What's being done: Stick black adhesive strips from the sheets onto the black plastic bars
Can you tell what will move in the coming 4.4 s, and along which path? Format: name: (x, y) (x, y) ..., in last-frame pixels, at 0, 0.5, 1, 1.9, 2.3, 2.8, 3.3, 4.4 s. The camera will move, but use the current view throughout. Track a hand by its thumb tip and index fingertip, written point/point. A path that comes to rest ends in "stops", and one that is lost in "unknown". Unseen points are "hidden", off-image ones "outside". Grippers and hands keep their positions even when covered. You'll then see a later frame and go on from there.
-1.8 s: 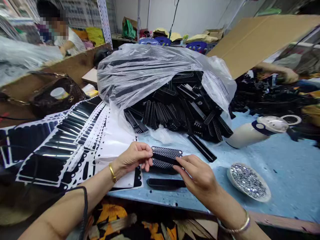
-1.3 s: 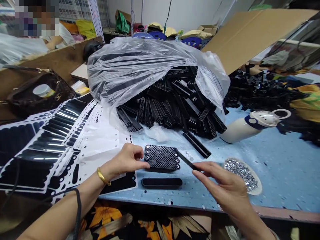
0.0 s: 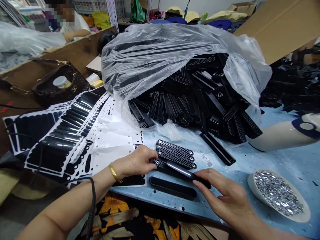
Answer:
black adhesive strip: (186, 173) (181, 169) (176, 169) (173, 168) stops
left hand: (154, 166)/(157, 166) (154, 165)/(160, 163) (155, 167)/(160, 162) (155, 166)/(160, 164) (155, 166)/(160, 164) (154, 162)/(159, 163) (158, 160)/(158, 163) (160, 162)/(157, 166)
right hand: (198, 177)/(192, 176) (193, 173)/(187, 171) (189, 173)/(183, 171) (185, 172)/(179, 172) (185, 171)/(180, 172) (185, 172)/(181, 175) (186, 172)/(181, 176) (184, 174)/(180, 172)

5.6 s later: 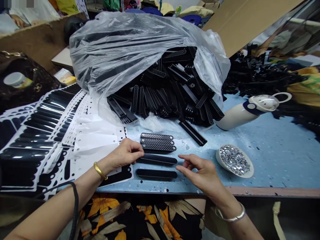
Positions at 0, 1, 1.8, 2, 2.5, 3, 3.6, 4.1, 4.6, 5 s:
thin black pick tool: hidden (197, 167) (188, 169) (185, 166) (180, 164) (179, 164) stops
left hand: (144, 155)/(142, 159) (142, 151)/(141, 156) (170, 164)/(170, 165) (170, 162)/(170, 165) stops
right hand: (178, 163)/(177, 158) (198, 167)/(198, 166) (193, 171)/(189, 176) (192, 170)/(182, 167) (187, 166)/(180, 172) (185, 165)/(181, 176) (184, 165)/(181, 177) (185, 165)/(178, 167) (182, 164)/(176, 170) (182, 164)/(178, 174)

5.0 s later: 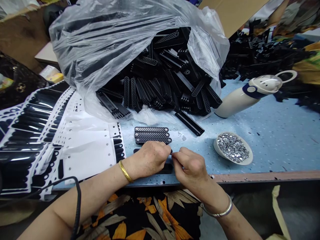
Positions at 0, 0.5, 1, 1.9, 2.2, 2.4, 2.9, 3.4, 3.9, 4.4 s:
left hand: (164, 154)/(164, 158) (164, 153)/(164, 158) (164, 153)/(165, 158) (163, 154)/(165, 159) (165, 154)/(165, 157) (165, 155)/(164, 157) (167, 153)/(165, 156) (168, 154)/(165, 156) (166, 154)/(167, 154) (146, 150)/(143, 157)
right hand: (177, 155)/(174, 165) (178, 157)/(174, 169) (174, 155)/(171, 163) (175, 153)/(176, 164) (173, 156)/(173, 164) (174, 156)/(172, 164) (176, 156)/(171, 161) (190, 147)/(186, 144) (173, 150)/(169, 154) (171, 147)/(174, 156)

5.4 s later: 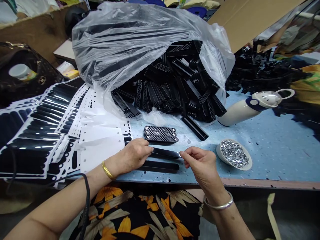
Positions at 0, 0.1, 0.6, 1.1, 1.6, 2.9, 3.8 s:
left hand: (151, 151)/(151, 156) (151, 150)/(150, 156) (151, 150)/(151, 155) (151, 150)/(151, 155) (151, 150)/(150, 156) (149, 151)/(153, 151) (112, 141)/(111, 129)
right hand: (179, 151)/(183, 160) (179, 152)/(183, 160) (179, 153)/(184, 162) (179, 153)/(184, 165) (178, 153)/(185, 164) (176, 144)/(174, 154) (189, 150)/(188, 152)

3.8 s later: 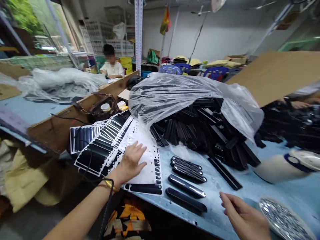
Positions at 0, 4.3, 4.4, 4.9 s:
left hand: (144, 161)/(145, 151) (117, 117)/(115, 116) (116, 129)/(114, 128) (121, 163)/(123, 168)
right hand: (213, 190)/(212, 194) (137, 146)/(140, 146) (137, 146)/(140, 146) (141, 149)/(141, 149)

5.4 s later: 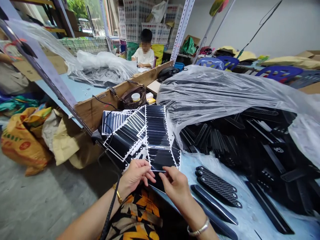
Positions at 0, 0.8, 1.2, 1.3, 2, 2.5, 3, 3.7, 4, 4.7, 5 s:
black adhesive strip: (214, 203) (214, 203) (214, 203) (214, 203) (214, 203) (214, 203) (214, 203) (210, 207) (210, 211) stops
black plastic bar: (214, 205) (214, 205) (214, 205) (214, 205) (214, 205) (214, 205) (214, 205) (210, 209) (210, 213) stops
black adhesive strip: (163, 169) (164, 170) (166, 167) (167, 168) (240, 203) (240, 218) (236, 207) (219, 205) (241, 202) (212, 192) (209, 189)
black plastic bar: (219, 193) (219, 193) (219, 193) (219, 193) (219, 193) (219, 193) (219, 193) (219, 193) (217, 193) (211, 194) (209, 192)
left hand: (154, 166)/(150, 170) (158, 168)/(154, 174) (163, 169)/(160, 173) (163, 169)/(160, 175) (168, 166)/(165, 167) (219, 190)/(214, 193) (221, 192)/(210, 186) (202, 194)/(201, 196) (197, 185)/(196, 186) (194, 183)/(198, 183) (194, 184)/(197, 182)
right hand: (161, 171)/(159, 170) (154, 170)/(155, 167) (160, 168)/(159, 165) (160, 167)/(159, 166) (271, 227)/(262, 212) outside/(258, 234) (265, 227)/(259, 216) (242, 221)/(235, 220) (248, 214)/(242, 208) (224, 201)/(217, 199) (221, 200)/(215, 200)

